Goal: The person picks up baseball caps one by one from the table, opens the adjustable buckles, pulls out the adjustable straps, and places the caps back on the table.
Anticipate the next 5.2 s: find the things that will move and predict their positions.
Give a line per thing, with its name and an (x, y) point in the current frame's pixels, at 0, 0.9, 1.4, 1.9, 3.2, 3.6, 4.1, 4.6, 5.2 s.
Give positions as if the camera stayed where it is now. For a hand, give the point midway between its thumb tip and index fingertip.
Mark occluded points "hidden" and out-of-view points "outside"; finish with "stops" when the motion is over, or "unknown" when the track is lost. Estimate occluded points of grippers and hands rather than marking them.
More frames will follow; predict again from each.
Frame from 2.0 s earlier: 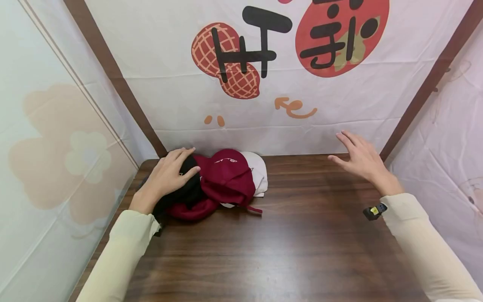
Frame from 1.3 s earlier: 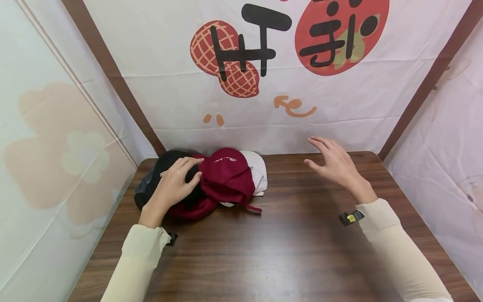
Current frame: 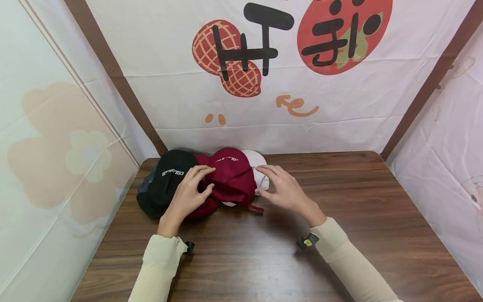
burgundy baseball cap: (229, 176) (230, 176) (231, 175) (237, 175) (262, 177) (266, 176) (273, 176) (280, 183) (280, 181)
left hand: (205, 177) (203, 178) (203, 176) (206, 173) (230, 169) (235, 167) (241, 167) (249, 184) (258, 197)
right hand: (246, 179) (236, 189) (238, 186) (243, 179) (267, 172) (274, 170) (280, 164) (286, 161) (285, 161)

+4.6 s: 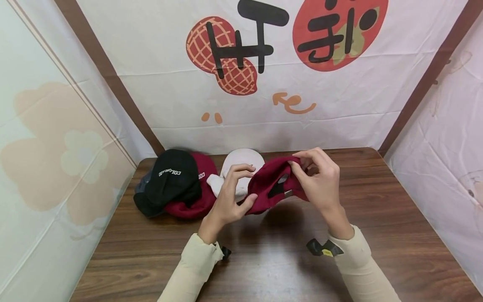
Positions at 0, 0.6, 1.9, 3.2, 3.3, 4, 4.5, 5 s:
burgundy baseball cap: (276, 182) (276, 180) (269, 185) (267, 210) (267, 210) (266, 220) (266, 224) (266, 226)
left hand: (246, 184) (254, 196) (242, 175) (252, 176) (257, 176) (262, 177) (261, 180) (261, 180)
right hand: (282, 159) (281, 160) (269, 181) (270, 180) (270, 181) (271, 173) (265, 183) (267, 186)

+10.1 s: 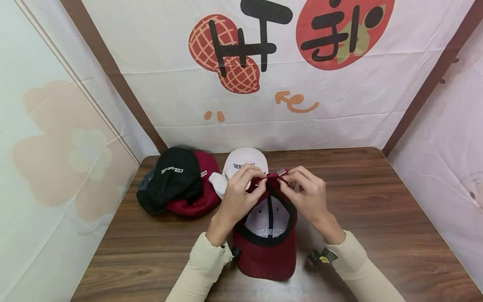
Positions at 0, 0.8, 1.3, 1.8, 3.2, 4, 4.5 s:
burgundy baseball cap: (267, 230) (268, 228) (268, 229) (268, 229) (257, 212) (253, 203) (268, 192)
left hand: (255, 178) (247, 179) (252, 186) (260, 184) (231, 164) (221, 161) (234, 161)
right hand: (273, 180) (279, 176) (276, 176) (274, 177) (265, 190) (270, 204) (286, 194)

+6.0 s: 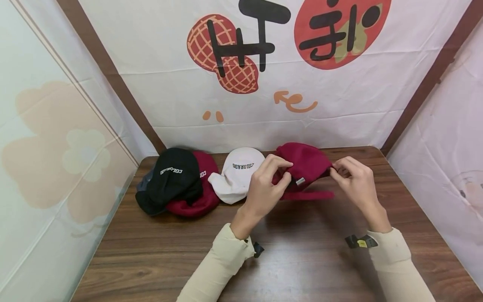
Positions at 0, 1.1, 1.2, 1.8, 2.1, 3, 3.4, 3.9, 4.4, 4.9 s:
burgundy baseball cap: (302, 167) (320, 161) (322, 162) (323, 167) (322, 169) (322, 175) stops
left hand: (280, 168) (306, 176) (308, 176) (315, 186) (317, 190) (321, 203) (318, 204) (312, 202) (293, 189) (270, 181)
right hand: (322, 169) (337, 158) (338, 157) (341, 163) (339, 164) (336, 171) (336, 171) (334, 168) (321, 165) (299, 172)

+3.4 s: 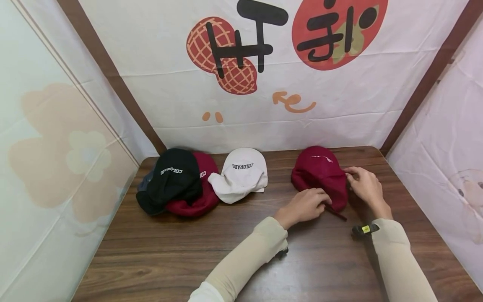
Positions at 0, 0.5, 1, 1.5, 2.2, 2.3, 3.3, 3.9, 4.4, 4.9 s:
white baseball cap: (239, 175) (239, 175) (239, 175) (239, 175) (239, 175) (239, 175) (243, 175) (245, 175) (247, 177) (249, 180)
left hand: (317, 204) (310, 202) (291, 189) (269, 181) (247, 180) (244, 180) (231, 189) (234, 187) (237, 186) (238, 184)
right hand: (335, 172) (333, 168) (320, 165) (298, 172) (268, 182) (266, 183) (242, 187) (244, 187) (247, 185) (249, 183)

